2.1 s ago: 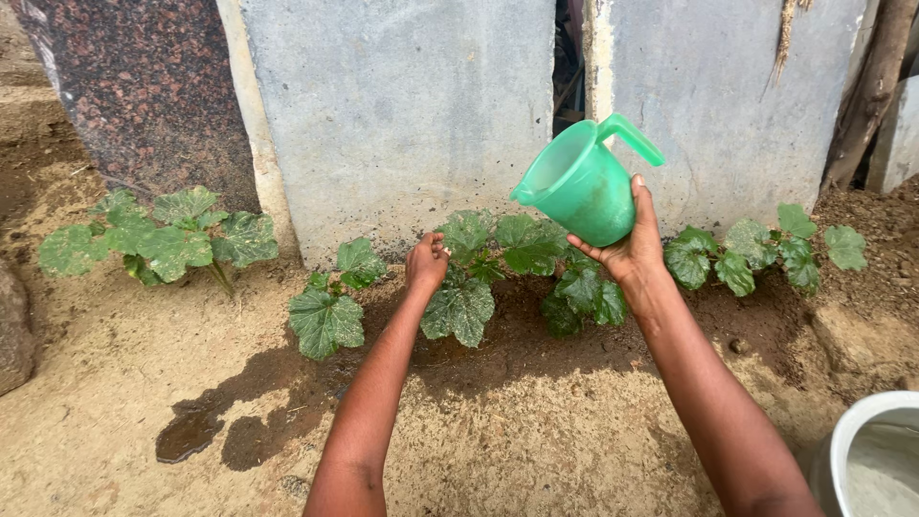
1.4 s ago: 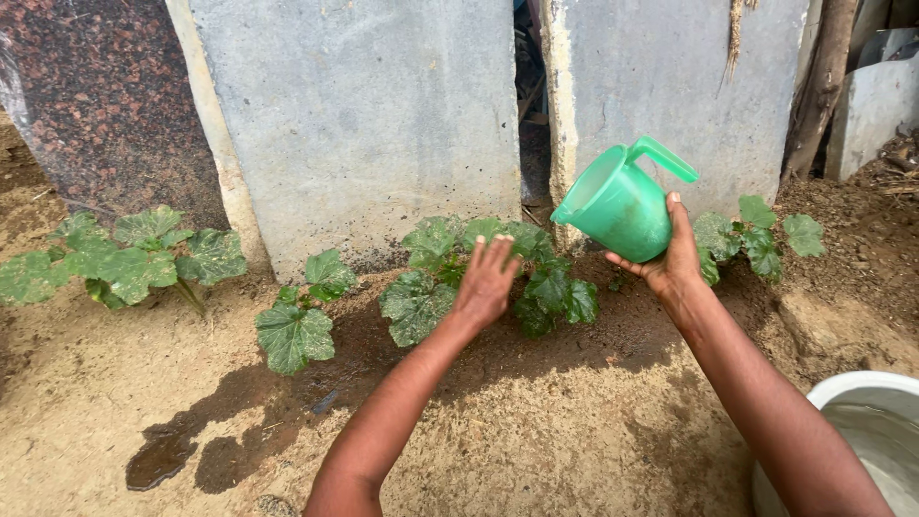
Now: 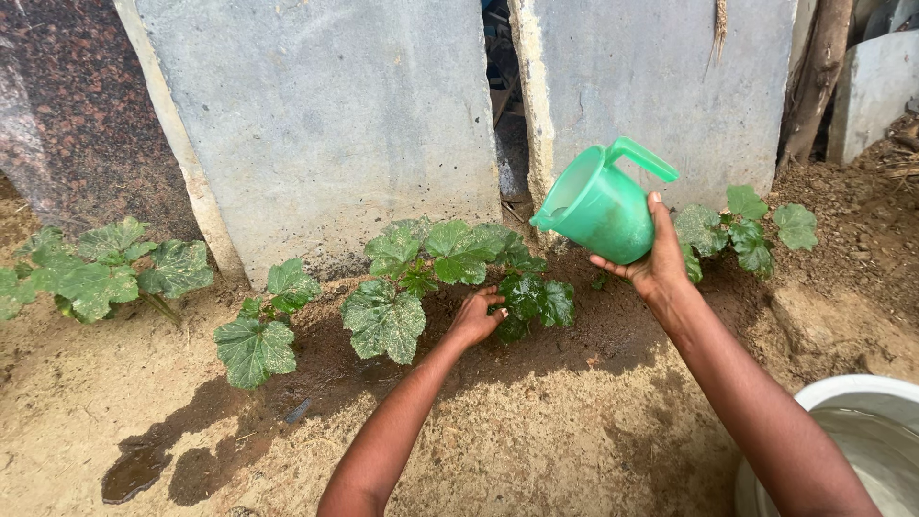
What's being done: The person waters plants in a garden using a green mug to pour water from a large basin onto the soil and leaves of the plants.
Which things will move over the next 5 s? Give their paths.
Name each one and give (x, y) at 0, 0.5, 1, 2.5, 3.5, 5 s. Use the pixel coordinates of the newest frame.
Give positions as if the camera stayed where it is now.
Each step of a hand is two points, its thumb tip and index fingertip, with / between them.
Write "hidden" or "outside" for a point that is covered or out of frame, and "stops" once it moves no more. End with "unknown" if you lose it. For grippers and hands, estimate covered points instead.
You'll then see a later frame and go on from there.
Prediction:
green plastic mug: (602, 207) (608, 203) (604, 212) (600, 211) (652, 189) (755, 203)
left hand: (502, 319)/(504, 302) (502, 315)/(504, 304) (504, 317)/(504, 302) (502, 314)/(502, 301) (498, 320)/(497, 301) (531, 320)/(535, 312)
right hand: (655, 192)/(631, 207) (664, 191)/(635, 204) (655, 196)/(634, 209) (652, 196)/(627, 210) (712, 181)/(681, 192) (826, 198)/(788, 210)

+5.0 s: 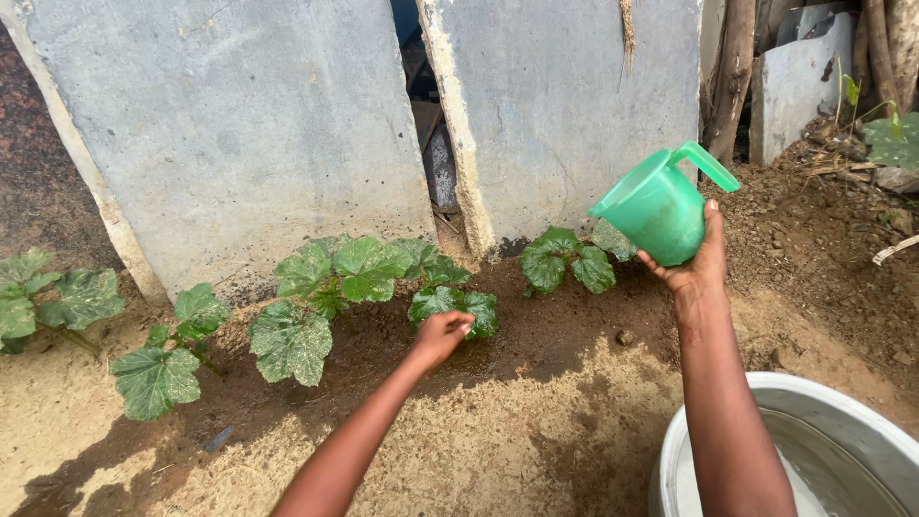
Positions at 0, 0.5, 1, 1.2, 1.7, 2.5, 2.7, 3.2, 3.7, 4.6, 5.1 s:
green plastic mug: (658, 208) (659, 206) (652, 210) (649, 213) (650, 205) (649, 210) (652, 204) (629, 216) (642, 209) (660, 206) (701, 207)
left hand: (464, 333)/(469, 324) (530, 298)/(510, 278) (536, 290)/(514, 268) (536, 288)/(515, 268) (537, 291)/(514, 269) (535, 291)/(513, 271) (532, 294)/(511, 274) (541, 286)/(520, 267) (537, 291)/(516, 271) (548, 326)/(553, 304) (573, 330)/(583, 309)
right hand: (714, 202)/(691, 213) (716, 198)/(684, 210) (704, 202)/(683, 213) (697, 203)/(680, 215) (706, 204)/(678, 213) (699, 204)/(677, 217) (705, 201)/(679, 212) (674, 204)/(660, 218) (694, 202)/(670, 216) (713, 202)/(688, 214) (758, 208)/(726, 217)

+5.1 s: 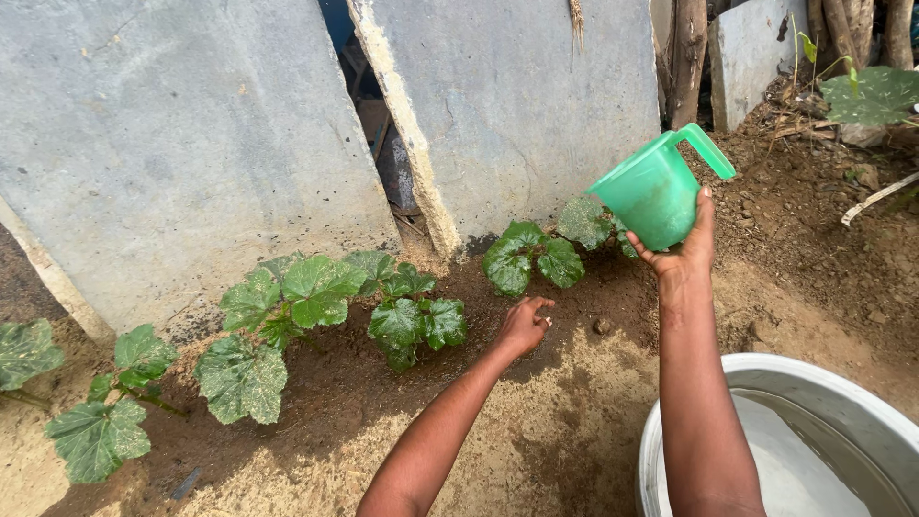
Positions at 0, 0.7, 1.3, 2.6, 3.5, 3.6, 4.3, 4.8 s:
green plastic mug: (655, 192) (689, 198) (694, 199) (701, 199) (692, 199) stops
left hand: (541, 329)/(550, 305) (542, 329)/(538, 299) (550, 329)/(541, 297) (568, 298)/(564, 267) (554, 306)/(545, 266) (554, 306)/(545, 266) (548, 318)/(530, 267) (529, 321)/(506, 304)
right hand: (709, 190)/(681, 200) (733, 203)/(733, 225) (732, 206)/(745, 229) (741, 206)/(744, 225) (733, 207)/(734, 229) (732, 207)/(732, 227) (728, 209)/(722, 226) (724, 207)/(728, 228)

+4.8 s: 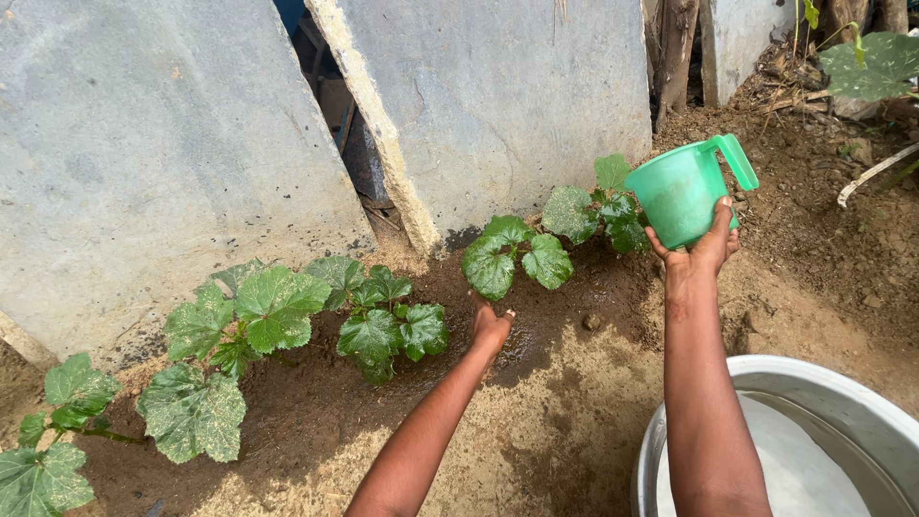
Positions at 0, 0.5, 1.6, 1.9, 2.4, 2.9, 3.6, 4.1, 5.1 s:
green plastic mug: (682, 192) (681, 195) (634, 195) (614, 200) (598, 196) (586, 195) (573, 194) (568, 195) (566, 198)
left hand: (514, 322)/(489, 304) (479, 295)/(458, 285) (477, 279)/(457, 266) (479, 284)/(451, 266) (479, 287)/(458, 268) (467, 293)/(458, 279) (460, 288)/(462, 282) (490, 278)/(497, 259) outside/(455, 480)
right hand: (723, 201)/(727, 221) (722, 199)/(725, 221) (687, 188)/(666, 200) (665, 186)/(649, 199) (646, 183)/(635, 195) (629, 183)/(624, 194) (616, 181)/(613, 189) (614, 183)/(608, 192) (611, 184)/(605, 194)

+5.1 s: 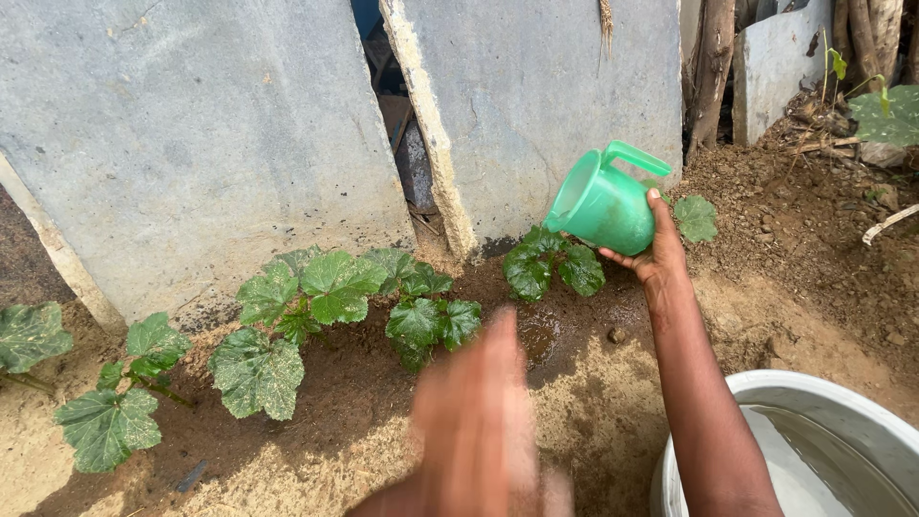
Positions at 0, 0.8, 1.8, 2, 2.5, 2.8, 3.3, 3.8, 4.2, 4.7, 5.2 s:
green plastic mug: (607, 204) (610, 201) (612, 200) (612, 201) (612, 202) (613, 201) (610, 201) (609, 203) (619, 203) (675, 202) (711, 205)
left hand: (569, 420)/(561, 364) (512, 271)/(496, 260) (490, 273)/(477, 260) (493, 278)/(481, 263) (502, 284)/(487, 264) (502, 286)/(487, 267) (500, 292)/(485, 272) (501, 295)/(486, 275) (505, 295)/(490, 277) (512, 299)/(497, 283) (514, 315)/(506, 297)
right hand: (653, 191)/(643, 204) (655, 189)/(646, 201) (659, 187)/(650, 200) (658, 187)/(649, 201) (658, 188)/(647, 202) (658, 188)/(650, 200) (654, 189)/(647, 201) (653, 190)/(644, 200) (665, 192)/(653, 205) (726, 198)/(709, 211) (757, 205)/(763, 220)

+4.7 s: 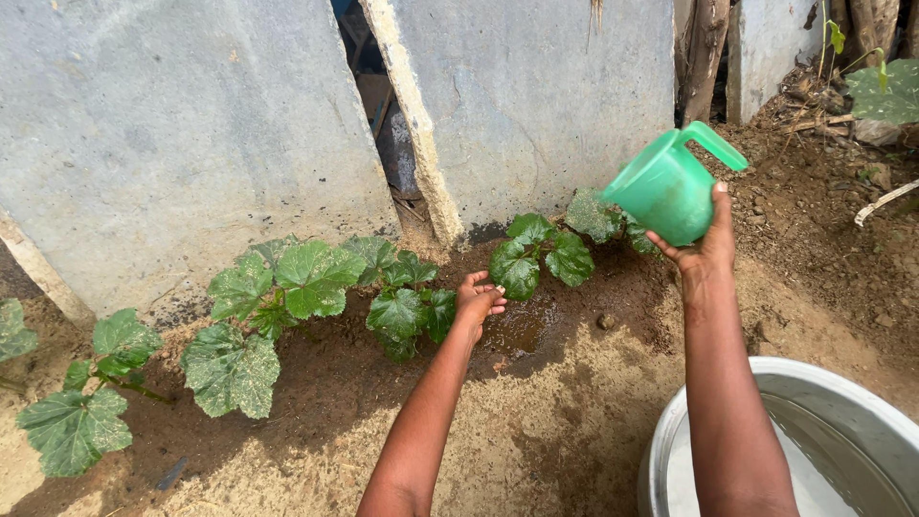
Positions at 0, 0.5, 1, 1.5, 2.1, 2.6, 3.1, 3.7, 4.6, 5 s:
green plastic mug: (666, 188) (704, 190) (713, 194) (715, 193) (701, 197) (697, 197) (697, 195) (690, 188) stops
left hand: (501, 290)/(485, 274) (503, 306)/(495, 288) (501, 312)/(496, 297) (498, 316)/(494, 301) (497, 316)/(494, 303) (500, 316)/(497, 303) (499, 319)/(497, 305) (500, 320)/(498, 307) (500, 319)/(498, 307) (497, 300)/(500, 294)
right hand: (719, 184)/(702, 197) (751, 190)/(757, 206) (759, 197)/(773, 215) (759, 200)/(772, 219) (741, 202)/(757, 223) (739, 200)/(757, 223) (736, 198)/(757, 221) (735, 194)/(747, 215) (727, 192)/(750, 212) (735, 191)/(733, 209)

